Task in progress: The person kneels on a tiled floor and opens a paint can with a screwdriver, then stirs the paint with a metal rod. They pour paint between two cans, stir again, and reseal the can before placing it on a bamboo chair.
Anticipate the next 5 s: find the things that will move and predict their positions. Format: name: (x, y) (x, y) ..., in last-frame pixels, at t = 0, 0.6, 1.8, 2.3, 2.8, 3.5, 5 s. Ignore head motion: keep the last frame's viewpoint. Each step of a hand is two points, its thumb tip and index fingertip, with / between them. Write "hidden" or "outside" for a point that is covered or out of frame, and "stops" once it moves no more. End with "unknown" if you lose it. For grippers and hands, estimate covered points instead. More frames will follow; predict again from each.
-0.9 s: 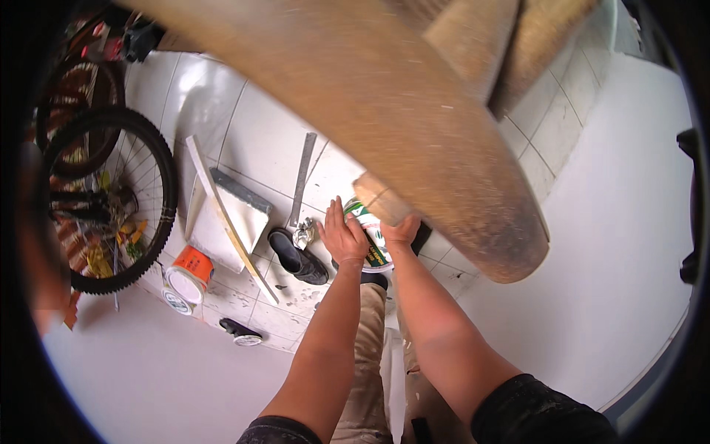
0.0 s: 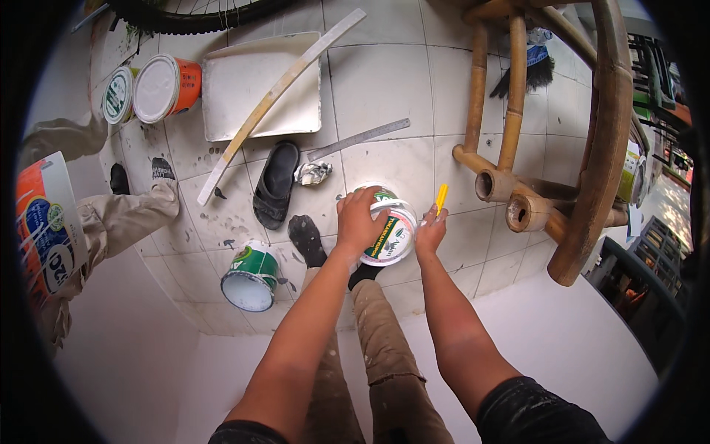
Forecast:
green and white lidded paint can: (384, 228) (373, 217) (407, 3) stops
yellow-handled screwdriver: (439, 203) (438, 296) (398, 136) (405, 82) stops
white and blue rag: (538, 37) hidden hidden hidden (535, 46) (543, 55) (279, 357)
left hand: (390, 212)/(378, 192) (409, 244)/(385, 241) outside (392, 175)/(372, 165) (461, 201)/(444, 192) (448, 170)/(425, 169) (319, 323)/(304, 321)
right hand: (435, 205)/(433, 212) (432, 299)/(428, 302) (396, 134)/(396, 148) (450, 76)/(457, 84) (539, 55)/(546, 61) (552, 53)/(558, 61) (286, 328)/(290, 305)

